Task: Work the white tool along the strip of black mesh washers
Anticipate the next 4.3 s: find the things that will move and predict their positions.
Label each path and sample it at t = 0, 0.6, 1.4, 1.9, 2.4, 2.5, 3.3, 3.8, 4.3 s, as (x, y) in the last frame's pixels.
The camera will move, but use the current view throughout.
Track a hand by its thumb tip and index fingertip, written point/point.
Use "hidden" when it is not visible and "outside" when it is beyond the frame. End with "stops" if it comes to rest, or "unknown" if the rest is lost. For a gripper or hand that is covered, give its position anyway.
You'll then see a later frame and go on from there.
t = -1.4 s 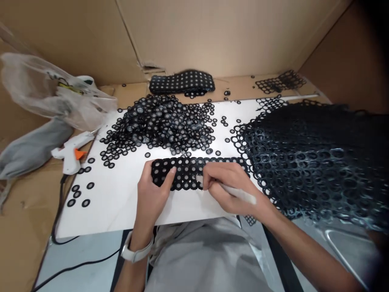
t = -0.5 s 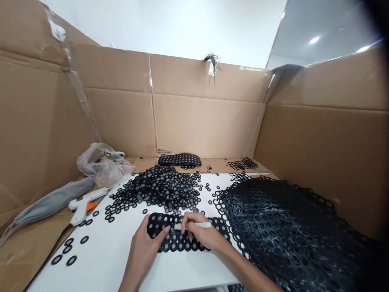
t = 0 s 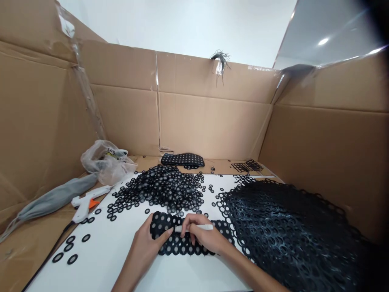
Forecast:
white pen-shaped tool: (194, 228) (194, 222) (204, 226) (209, 224) (206, 224) (207, 225) (210, 224) (205, 228) (209, 224)
strip of black mesh washers: (188, 235) (186, 238) (183, 235) (181, 234) (183, 232) (183, 230) (181, 233) (178, 233) (177, 230)
left hand: (172, 224)/(164, 218) (173, 232)/(172, 223) (176, 225)/(173, 227) (170, 220)/(167, 220) (170, 219)/(171, 219) (172, 222)/(177, 212) (177, 228)/(179, 221) (176, 228)/(177, 221) (177, 225)/(180, 217)
right hand: (177, 232)/(177, 226) (187, 226)/(180, 227) (194, 224)/(187, 227) (200, 225)/(195, 227) (195, 222)/(189, 225) (194, 222)/(188, 225) (199, 223)/(191, 224) (194, 226)/(187, 229) (196, 222)/(191, 226)

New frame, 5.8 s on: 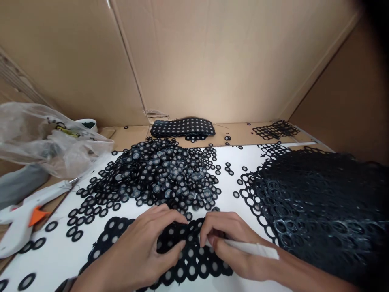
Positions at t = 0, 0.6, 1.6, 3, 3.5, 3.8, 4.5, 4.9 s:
white pen-shaped tool: (239, 247) (235, 253) (238, 243) (256, 241) (236, 246) (236, 249) (245, 250) (241, 255)
strip of black mesh washers: (169, 253) (168, 256) (160, 253) (158, 252) (157, 255) stops
left hand: (178, 239)/(186, 228) (183, 237)/(184, 229) (182, 231)/(177, 232) (179, 229)/(182, 224) (176, 235)/(187, 229) (189, 240)/(186, 237) (190, 236)/(192, 232) (191, 236)/(190, 232)
right hand: (215, 243)/(203, 252) (212, 248)/(199, 257) (213, 234)/(203, 245) (223, 232)/(211, 238) (212, 243)/(202, 243) (213, 246)/(201, 246) (217, 246)/(205, 236) (212, 243)/(200, 235)

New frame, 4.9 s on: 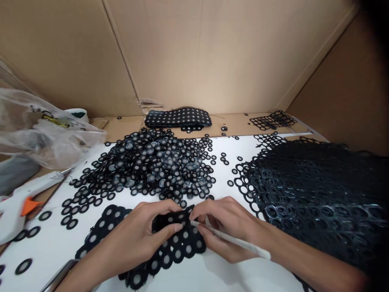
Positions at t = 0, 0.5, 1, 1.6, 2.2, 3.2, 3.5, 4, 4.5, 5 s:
white pen-shaped tool: (230, 238) (229, 241) (238, 233) (238, 237) (228, 234) (244, 235) (236, 220) (239, 215) (242, 173) (246, 171)
strip of black mesh washers: (149, 243) (148, 243) (144, 243) (142, 243) (142, 242) (141, 243) (141, 245) (163, 232) (186, 210) (194, 201)
left hand: (183, 223)/(184, 219) (182, 222)/(182, 220) (181, 222)/(174, 224) (185, 220)/(174, 234) (183, 223)/(168, 235) (185, 218)/(172, 231) (189, 224)/(182, 234) (178, 209)/(182, 196) (164, 204)/(172, 184) (156, 190)/(162, 175)
right hand: (204, 228)/(192, 221) (201, 229)/(191, 228) (208, 228)/(197, 217) (207, 227)/(197, 215) (198, 228)/(191, 221) (206, 224)/(197, 216) (198, 208)/(205, 221) (213, 204)/(218, 197) (229, 169)/(232, 163) (236, 171)/(238, 163)

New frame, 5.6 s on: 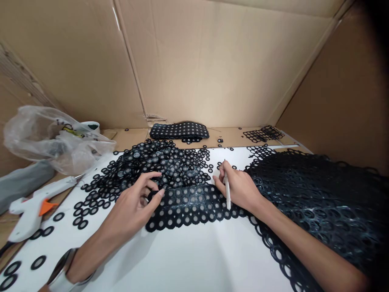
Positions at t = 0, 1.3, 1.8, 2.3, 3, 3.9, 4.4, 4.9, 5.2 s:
white pen-shaped tool: (227, 187) (241, 212) (227, 242) (198, 223) (191, 220) (192, 216) (207, 214) (200, 216) (200, 216)
strip of black mesh washers: (193, 206) (200, 210) (205, 209) (200, 206) (200, 206) stops
left hand: (162, 190)/(161, 176) (175, 209)/(171, 198) (169, 207)/(160, 214) (159, 204)/(145, 213) (161, 204)/(148, 218) (157, 201)/(139, 216) (157, 201)/(139, 214) (155, 199)/(139, 213) (162, 203)/(148, 215)
right hand: (216, 177)/(223, 176) (214, 190)/(220, 203) (201, 229)/(189, 232) (177, 224)/(178, 227) (180, 220)/(174, 220) (179, 214)/(173, 212) (193, 212)/(184, 210) (187, 211)/(178, 215) (187, 211)/(179, 215)

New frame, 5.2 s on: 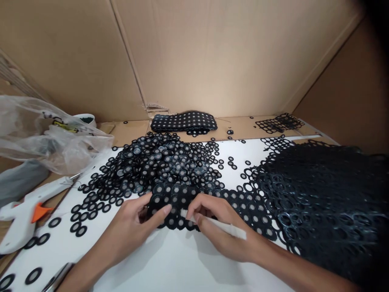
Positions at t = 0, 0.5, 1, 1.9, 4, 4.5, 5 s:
white pen-shaped tool: (214, 224) (207, 224) (224, 221) (224, 218) (217, 222) (216, 220) (224, 218)
strip of black mesh washers: (208, 206) (208, 206) (203, 209) (190, 207) hidden (174, 208) (173, 207)
right hand: (198, 217)/(188, 222) (191, 219)/(182, 223) (209, 218)/(197, 221) (210, 215)/(204, 222) (203, 217)/(198, 223) (199, 216)/(196, 220) (205, 212)/(201, 217)

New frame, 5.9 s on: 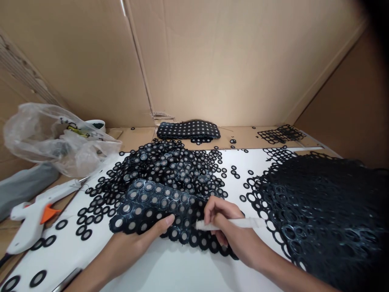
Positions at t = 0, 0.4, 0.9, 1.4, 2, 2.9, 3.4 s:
white pen-shaped tool: (230, 224) (225, 228) (223, 237) (232, 226) (227, 234) (219, 239) (224, 240)
strip of black mesh washers: (175, 215) (174, 215) (172, 214) (177, 213) (166, 209) (169, 215) (170, 212)
right hand: (211, 218)/(209, 223) (209, 224)/(204, 229) (202, 226)/(196, 242) (215, 222)/(211, 230) (206, 224)/(199, 233) (194, 224)/(186, 227) (207, 238)/(206, 251)

